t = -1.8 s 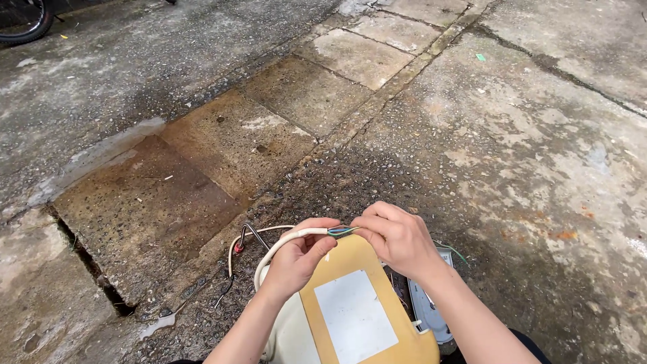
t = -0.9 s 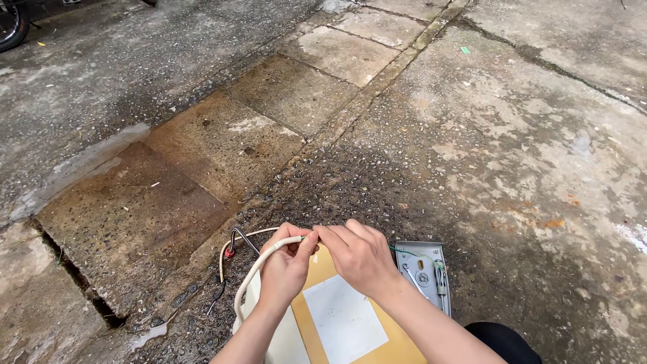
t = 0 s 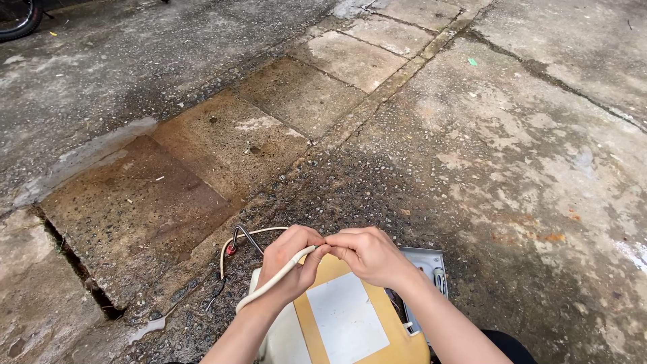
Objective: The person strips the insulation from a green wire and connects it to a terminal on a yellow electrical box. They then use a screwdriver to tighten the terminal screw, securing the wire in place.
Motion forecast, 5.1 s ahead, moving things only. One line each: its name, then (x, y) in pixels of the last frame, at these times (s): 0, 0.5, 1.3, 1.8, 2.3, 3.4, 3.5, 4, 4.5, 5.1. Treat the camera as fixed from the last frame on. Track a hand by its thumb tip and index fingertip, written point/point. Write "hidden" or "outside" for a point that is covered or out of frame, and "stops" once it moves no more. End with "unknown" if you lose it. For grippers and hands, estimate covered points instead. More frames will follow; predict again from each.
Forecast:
white power cord with exposed green and blue wires: (285, 267) (277, 253) (267, 237) (265, 234) (267, 234) (262, 241) (264, 242) (270, 251) stops
left hand: (325, 247)/(322, 247) (318, 232)/(311, 245) (310, 227)/(308, 240) (317, 227)/(304, 241) (317, 226)/(308, 240) (305, 224)/(300, 231) (309, 225)/(303, 233) (317, 232)/(309, 240) (323, 244)/(316, 237) (326, 248)/(324, 238)
right hand: (329, 248)/(323, 246) (328, 240)/(325, 234) (321, 248)/(319, 235) (321, 247)/(320, 241) (330, 236)/(329, 243) (322, 256)/(327, 224) (323, 244)/(326, 230) (336, 244)/(329, 240) stops

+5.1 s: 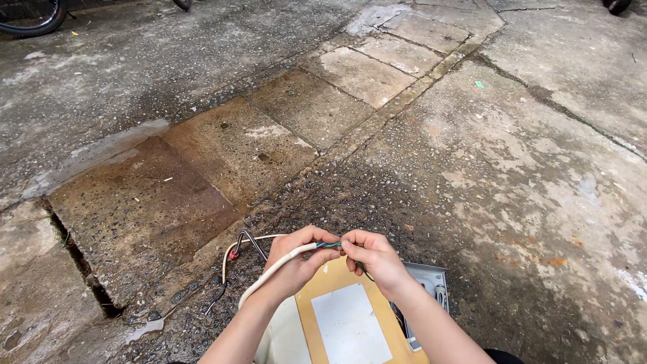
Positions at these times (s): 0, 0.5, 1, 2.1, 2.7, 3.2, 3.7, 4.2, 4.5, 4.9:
white power cord with exposed green and blue wires: (285, 258) (283, 258) (283, 255) (280, 245) (277, 241) (274, 241) (279, 246) stops
left hand: (338, 254)/(335, 244) (332, 245)/(328, 247) (335, 249)/(328, 250) (334, 245)/(330, 248) (324, 237)/(322, 239) (326, 240)/(323, 242) (335, 256)/(329, 258) (330, 249)/(324, 252) (324, 244)/(322, 249) (328, 249)/(323, 253)
right hand: (342, 244)/(342, 250) (339, 245)/(340, 252) (343, 243)/(344, 253) (343, 244)/(342, 251) (335, 254)/(339, 240) (343, 251)/(338, 246) (342, 252)/(341, 253) (340, 245)/(341, 241) (333, 253)/(334, 235) (338, 251)/(335, 242)

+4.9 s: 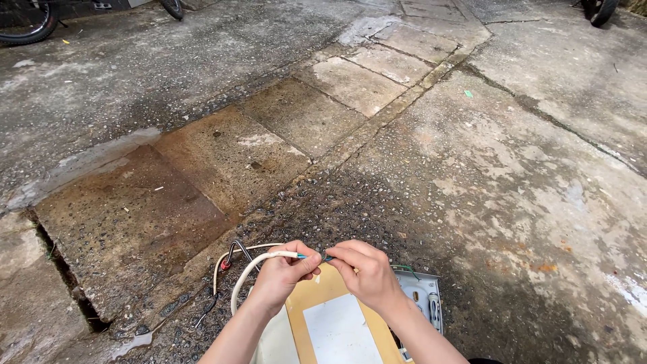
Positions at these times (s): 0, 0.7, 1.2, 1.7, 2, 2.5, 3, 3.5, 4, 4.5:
white power cord with exposed green and blue wires: (270, 255) (270, 260) (268, 258) (270, 260) (271, 263) (268, 264) (266, 272) (157, 275) (76, 322) (135, 326)
left hand: (321, 257)/(316, 262) (325, 273)/(320, 275) (322, 271)/(316, 272) (323, 269)/(318, 271) (325, 288)/(318, 286) (322, 294)/(316, 288) (325, 305)/(321, 297) (225, 271)/(223, 260) (165, 292)/(172, 279) (185, 288)/(193, 285)
right hand: (331, 259)/(328, 251) (330, 278)/(327, 273) (326, 277)/(326, 271) (325, 271)/(321, 266) (323, 303)/(324, 298) (333, 291)/(330, 296) (337, 300)/(336, 302) (257, 263)/(249, 267) (201, 299)/(193, 304) (240, 294)/(242, 293)

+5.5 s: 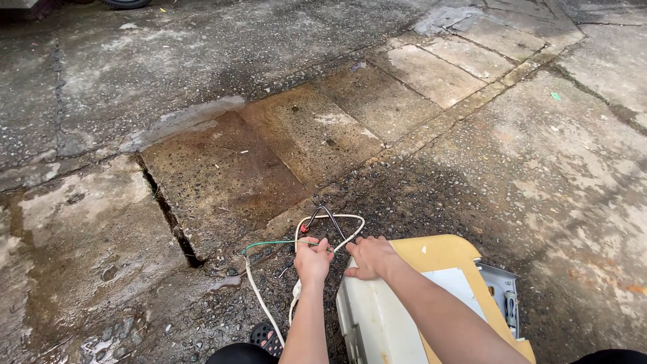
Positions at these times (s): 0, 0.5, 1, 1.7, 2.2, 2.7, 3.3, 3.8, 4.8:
white power cord with exposed green and blue wires: (248, 265) (271, 260) (281, 253) (287, 251) (286, 255) (283, 255) (292, 257) (300, 257) (302, 268)
left hand: (324, 240)/(319, 243) (349, 244)/(343, 249) (350, 248)/(344, 250) (349, 247)/(347, 248) (348, 246)/(349, 249) (344, 246)/(347, 252) (353, 246)/(352, 252) (352, 248)/(352, 251) (357, 251)/(354, 252)
right hand: (343, 274)/(351, 254) (352, 263)/(354, 243) (373, 246)/(384, 239) (366, 249)/(376, 238) (366, 248)/(376, 236) (365, 248)/(374, 236) (365, 249)/(373, 236) (364, 248)/(373, 236) (463, 246)/(480, 258)

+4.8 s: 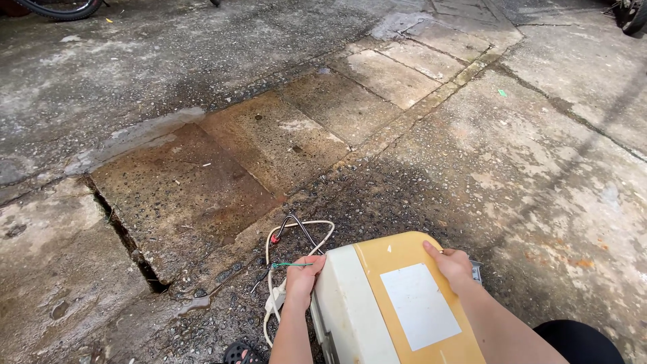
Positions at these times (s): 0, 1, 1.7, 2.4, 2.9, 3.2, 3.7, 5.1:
white power cord with exposed green and blue wires: (270, 281) (284, 275) (282, 265) (259, 269) (267, 261) (267, 260) (266, 258) (262, 261)
yellow and white appliance box: (396, 301) (399, 304) (386, 299) (367, 284) stops
left hand: (325, 258)/(323, 259) (314, 258)/(323, 263) (305, 256)/(299, 261) (284, 264)/(281, 262) (288, 250)/(288, 254) (280, 249)/(288, 248) (278, 252)/(277, 258) (283, 251)/(278, 259)
right hand: (425, 242)/(442, 252) (441, 265)/(440, 264) (431, 259)/(429, 259) (400, 236)/(396, 236) (406, 241)/(401, 241) stops

